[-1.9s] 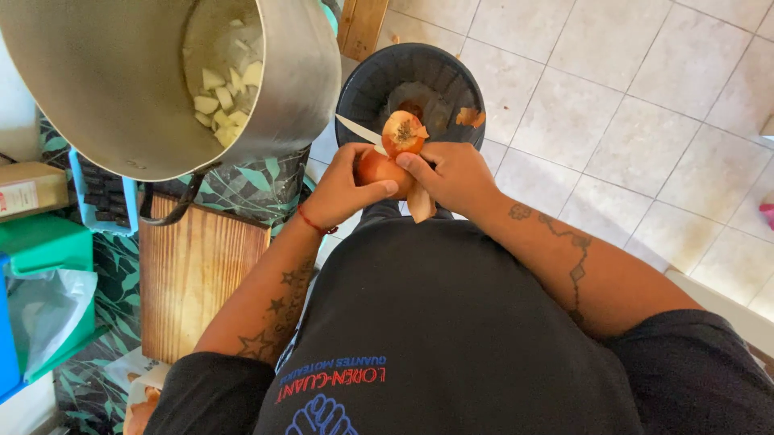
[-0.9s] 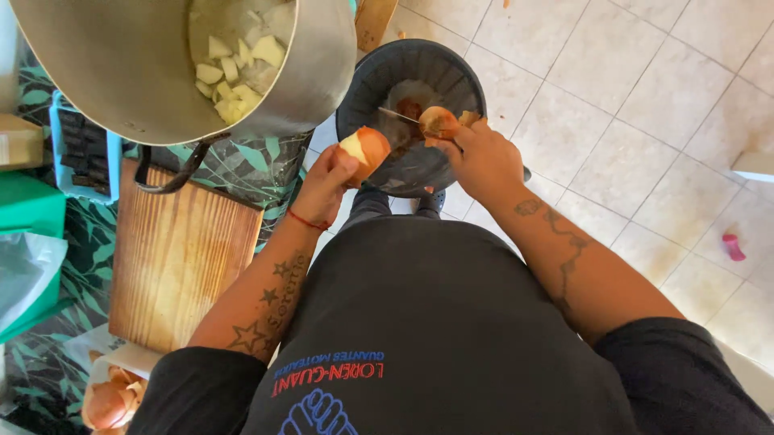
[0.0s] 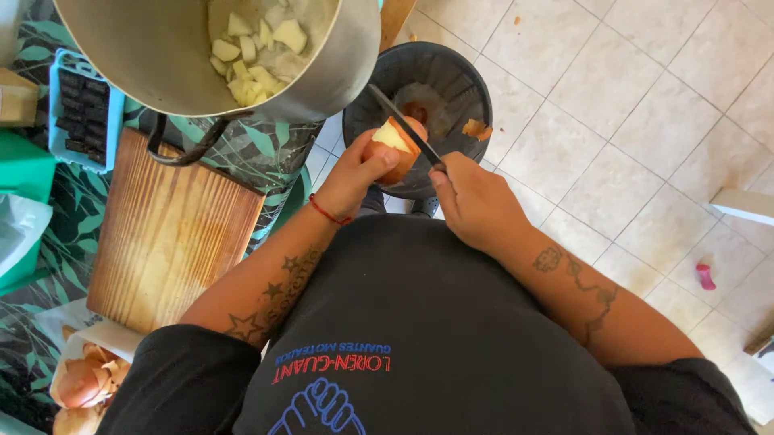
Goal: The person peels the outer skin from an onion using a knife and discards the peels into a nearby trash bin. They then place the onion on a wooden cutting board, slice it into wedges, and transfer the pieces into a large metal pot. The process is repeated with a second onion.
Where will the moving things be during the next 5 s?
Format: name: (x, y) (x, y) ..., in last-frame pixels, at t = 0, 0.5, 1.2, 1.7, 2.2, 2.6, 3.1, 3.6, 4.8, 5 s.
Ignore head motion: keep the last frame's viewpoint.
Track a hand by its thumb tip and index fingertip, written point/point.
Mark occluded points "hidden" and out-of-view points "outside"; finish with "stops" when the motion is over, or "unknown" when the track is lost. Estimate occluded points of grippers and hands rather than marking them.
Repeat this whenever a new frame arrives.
yellow onion: (395, 149) (414, 159) (425, 167) (427, 170) (420, 172) (416, 170) (413, 172) (408, 170) (447, 158) (457, 156)
black-handled kitchen knife: (426, 147) (433, 154) (449, 158) (451, 168) (444, 171) (430, 180) (454, 149) (473, 125) (496, 142) (504, 143)
left hand: (399, 154)/(389, 129) (418, 168)/(406, 143) (427, 177)/(418, 148) (435, 189)/(420, 148) (432, 205)/(415, 153) (422, 206)/(410, 163) (421, 209)/(402, 143) (414, 210)/(400, 147) (434, 168)/(418, 178) (421, 156)/(404, 175)
right hand: (437, 172)/(442, 181) (444, 179)/(455, 182) (457, 182)/(464, 188) (457, 184)/(465, 196) (452, 186)/(456, 201) (450, 198)/(459, 212) (462, 195)/(474, 198) (465, 150)/(481, 156) (448, 173)/(463, 133) (465, 168)/(470, 129)

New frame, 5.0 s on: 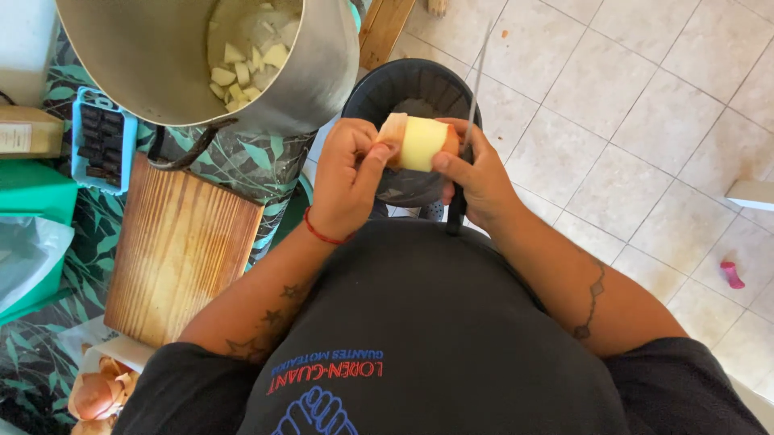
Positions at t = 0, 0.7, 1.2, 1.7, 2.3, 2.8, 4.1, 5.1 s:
yellow onion: (423, 144) (411, 154) (443, 158) (433, 157) (433, 148) (483, 138) (466, 147) (454, 150)
black-handled kitchen knife: (469, 130) (452, 130) (474, 120) (472, 123) (466, 162) (504, 124) (494, 118) (490, 120)
brown piece of onion skin: (391, 133) (374, 145) (378, 161) (383, 168) (384, 173) (362, 169) hidden hidden
left hand: (386, 144)/(372, 163) (389, 148)/(386, 158) (364, 153)/(378, 152) (406, 156)/(396, 171) (393, 164)/(392, 179) (371, 162)/(367, 172) (439, 165)/(432, 162) (416, 158)/(412, 162)
right hand: (432, 155)/(439, 122) (415, 172)/(426, 128) (478, 167)/(427, 135) (455, 170)/(425, 123) (423, 181)/(432, 122) (529, 135)/(457, 131) (492, 189)/(453, 119) (470, 196)/(448, 108)

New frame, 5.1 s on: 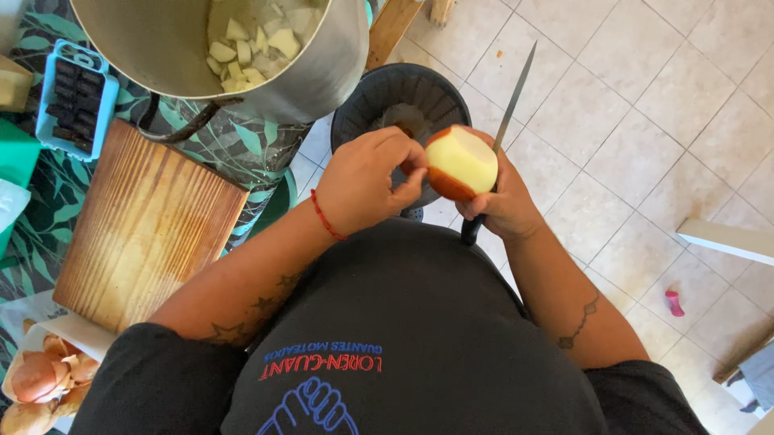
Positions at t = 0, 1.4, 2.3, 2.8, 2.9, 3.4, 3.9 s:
yellow onion: (461, 163) (478, 169) (456, 185) (461, 179) (462, 178) (515, 146) (492, 146)
black-handled kitchen knife: (499, 139) (493, 140) (480, 149) (484, 147) (487, 149) (512, 182) (503, 151)
small scrap of onion skin: hidden hidden (426, 201) (434, 202) (436, 199) (404, 186) hidden
left hand: (423, 166)/(419, 170) (435, 169)/(447, 149) (424, 198)/(419, 188) (425, 193)/(421, 192) (419, 192)/(420, 193) (396, 172)/(392, 171) (413, 163)/(402, 157)
right hand: (473, 209)/(459, 121) (525, 167)/(461, 156) (492, 187)/(442, 163) (504, 170)/(445, 167) (512, 165)/(444, 170) (568, 140)/(488, 134) (538, 133)/(462, 142)

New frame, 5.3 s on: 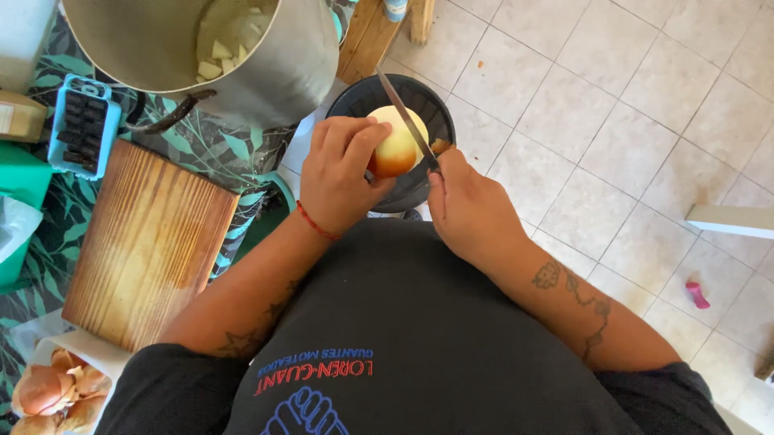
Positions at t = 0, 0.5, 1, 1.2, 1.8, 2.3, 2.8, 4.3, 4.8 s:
yellow onion: (395, 140) (374, 142) (329, 137) (323, 137) (310, 140) (304, 146) (305, 149) (381, 125) (390, 116)
black-handled kitchen knife: (424, 149) (399, 149) (358, 139) (345, 134) (329, 149) (334, 152) (330, 155) (416, 106) (427, 96)
left hand: (387, 157)/(387, 128) (367, 160)/(365, 135) (330, 155)/(316, 125) (325, 154)/(305, 119) (310, 159)/(297, 128) (309, 161)/(292, 125) (309, 170)/(303, 129) (364, 155)/(353, 124) (380, 153)/(364, 129)
right hand: (436, 176)/(442, 180) (412, 177)/(421, 186) (362, 168)/(377, 175) (348, 159)/(363, 167) (328, 167)/(335, 183) (332, 171)/(333, 184) (329, 173)/(332, 189) (373, 138)/(386, 96) (382, 128)/(393, 87)

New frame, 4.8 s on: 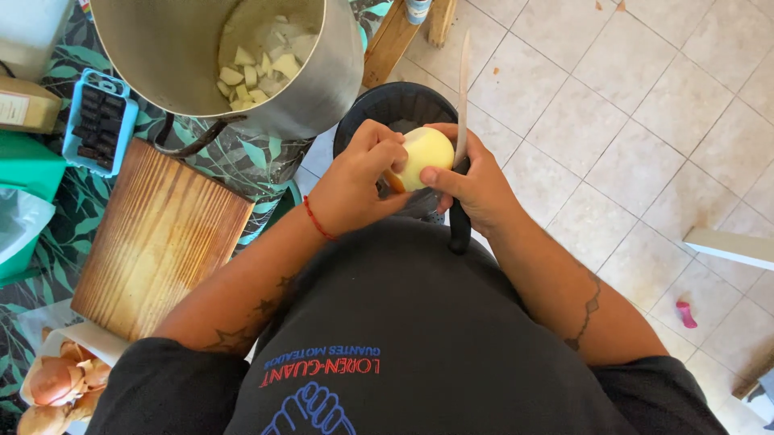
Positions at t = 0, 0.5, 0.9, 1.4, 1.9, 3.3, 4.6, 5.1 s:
yellow onion: (423, 157) (426, 159) (430, 155) (422, 147) (411, 149) (422, 147) (482, 168) (510, 173)
black-handled kitchen knife: (462, 143) (466, 147) (466, 157) (459, 141) (448, 141) (450, 141) (501, 195) (528, 197)
pale outer onion layer: (393, 180) (401, 186) (396, 193) (386, 185) (382, 186) (374, 176) (413, 178) (407, 159)
left hand: (408, 190)/(396, 169) (398, 176)/(398, 170) (387, 196)/(381, 195) (398, 177)/(382, 158) (395, 176)/(387, 150) (388, 148)/(391, 161) (412, 186)/(403, 202) (410, 155)/(395, 156)
right hand: (416, 173)/(427, 127) (421, 169)/(433, 131) (444, 148)/(440, 146) (453, 137)/(431, 145) (449, 131)/(421, 147) (455, 129)/(422, 143) (488, 159)/(503, 163) (520, 166)/(525, 177)

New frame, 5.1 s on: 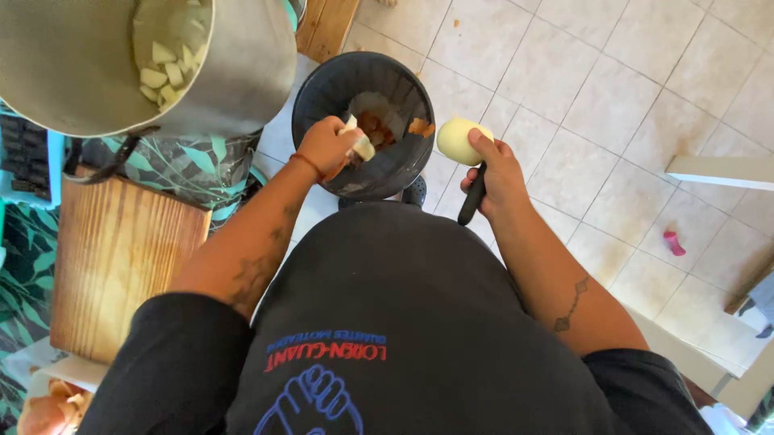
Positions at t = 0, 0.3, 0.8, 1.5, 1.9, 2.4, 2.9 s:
yellow onion: (463, 140) (472, 144) (473, 143) (370, 194) (214, 300) (107, 293) (114, 283)
black-handled kitchen knife: (485, 163) (502, 154) (507, 143) (407, 178) (238, 288) (148, 315) (133, 300)
left hand: (359, 136)/(346, 139) (354, 135)/(352, 120) (349, 148)/(354, 126) (361, 232)/(351, 178) (218, 322)/(207, 279) (146, 302)/(79, 294) (141, 289)/(93, 284)
right hand: (470, 132)/(480, 142) (480, 134)/(490, 138) (479, 135)/(488, 132) (365, 201)/(384, 168) (237, 308)/(243, 281) (169, 340)/(169, 311) (157, 320)/(161, 307)

